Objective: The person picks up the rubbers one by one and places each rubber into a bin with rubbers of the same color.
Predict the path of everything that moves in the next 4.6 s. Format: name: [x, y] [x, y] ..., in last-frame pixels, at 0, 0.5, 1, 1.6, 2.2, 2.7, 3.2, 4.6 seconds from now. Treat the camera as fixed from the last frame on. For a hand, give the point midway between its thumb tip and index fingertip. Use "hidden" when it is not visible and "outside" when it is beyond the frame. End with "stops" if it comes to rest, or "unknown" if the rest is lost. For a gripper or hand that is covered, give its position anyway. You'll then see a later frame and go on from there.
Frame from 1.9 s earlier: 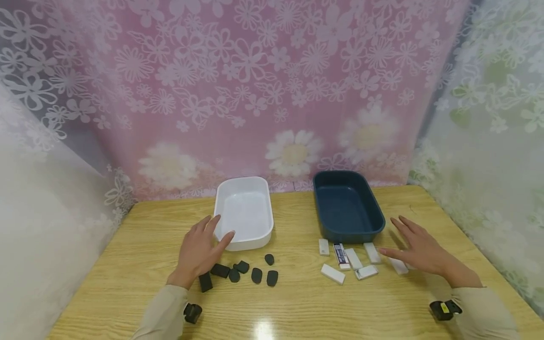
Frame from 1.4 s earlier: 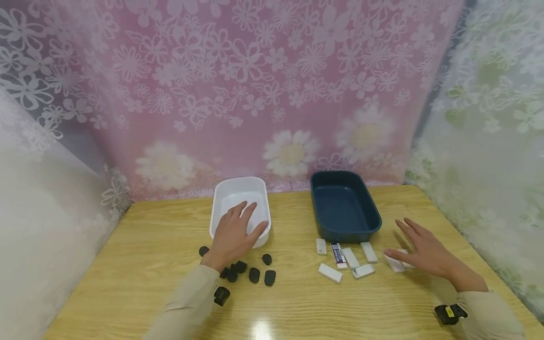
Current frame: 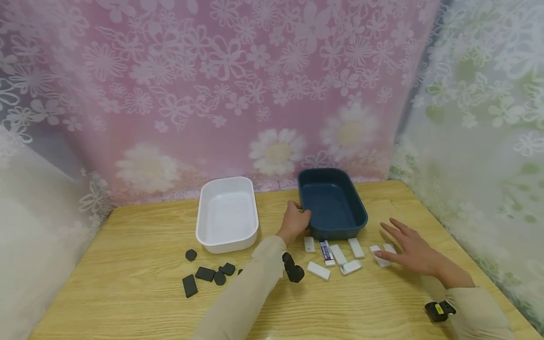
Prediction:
white rectangular eraser: [390, 249] [390, 249] [390, 249] [388, 250] [388, 250] [387, 250] [387, 249] [327, 215]
left hand: [311, 208] [309, 202] [307, 196] [308, 198] stops
right hand: [384, 238] [385, 246] [389, 248] [391, 249] [391, 250] [391, 249] [393, 252] [333, 217]

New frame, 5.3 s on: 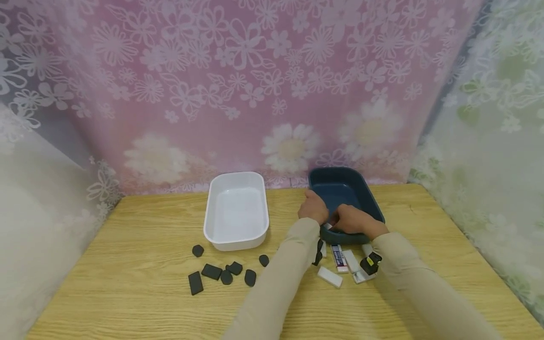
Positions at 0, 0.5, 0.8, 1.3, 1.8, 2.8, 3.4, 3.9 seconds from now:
white rectangular eraser: [395, 264] [395, 264] [395, 264] [395, 264] [395, 264] [401, 231] [356, 211] [340, 221]
right hand: [336, 228] [337, 224] [355, 215] [393, 227] [396, 253] [402, 231] [361, 210] [345, 221]

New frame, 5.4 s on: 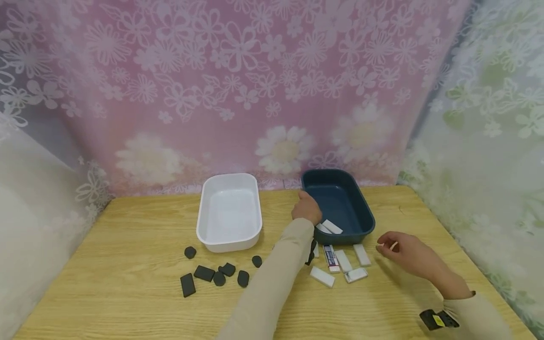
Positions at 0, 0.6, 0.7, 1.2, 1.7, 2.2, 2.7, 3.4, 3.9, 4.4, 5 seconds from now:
white rectangular eraser: [362, 255] [362, 255] [363, 253] [374, 247] [366, 220] [343, 214] [339, 222] stops
white eraser with printed sleeve: [355, 275] [355, 275] [355, 275] [355, 275] [355, 275] [355, 275] [355, 275] [355, 275] [355, 275] [356, 277] [361, 234]
right hand: [380, 246] [368, 254] [369, 255] [378, 250] [370, 221] [348, 215] [345, 224] [350, 219] [363, 266] [359, 278] [366, 235]

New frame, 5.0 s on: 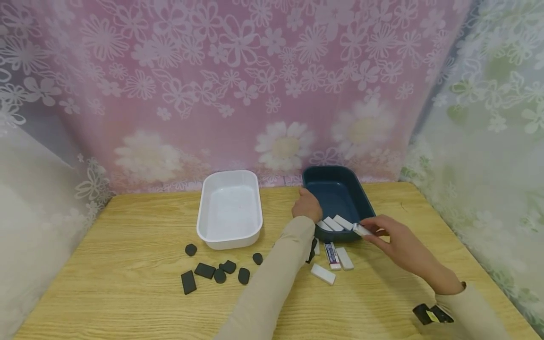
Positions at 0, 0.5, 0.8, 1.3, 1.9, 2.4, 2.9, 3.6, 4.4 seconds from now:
white eraser with printed sleeve: [362, 231] [350, 208] [346, 211] [346, 216] [350, 219] stops
white rectangular eraser: [344, 258] [344, 258] [344, 258] [344, 258] [344, 258] [344, 258] [345, 257] [363, 222] [346, 206]
right hand: [367, 232] [356, 210] [354, 211] [356, 216] [356, 215] [349, 255] [346, 257] [363, 218] [349, 206]

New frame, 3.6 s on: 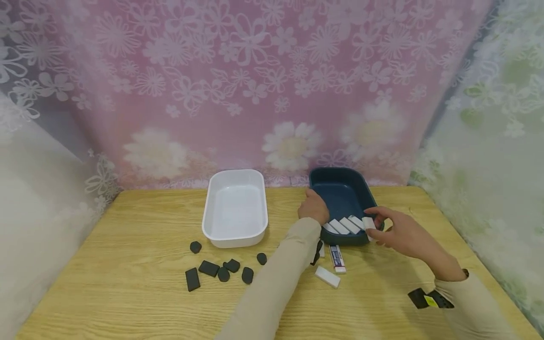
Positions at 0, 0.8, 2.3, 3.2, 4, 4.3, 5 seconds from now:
white rectangular eraser: [370, 226] [353, 209] stops
white eraser with blue label: [337, 258] [337, 258] [337, 258] [349, 245] [326, 213] [323, 219] [323, 221]
right hand: [370, 222] [355, 209] [348, 256] [351, 238] [329, 201] [326, 204] [352, 227]

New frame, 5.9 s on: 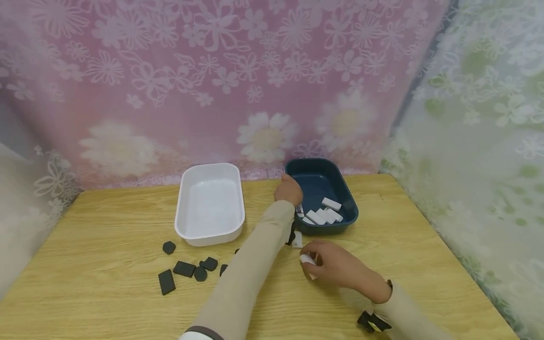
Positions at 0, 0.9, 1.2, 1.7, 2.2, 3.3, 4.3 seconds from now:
white rectangular eraser: [308, 263] [310, 193] [306, 206] stops
left hand: [298, 186] [298, 185] [297, 185] [297, 185] [297, 186] [297, 187] [304, 233]
right hand: [308, 259] [312, 188] [307, 195] [311, 195] [330, 208] [345, 177] [346, 177]

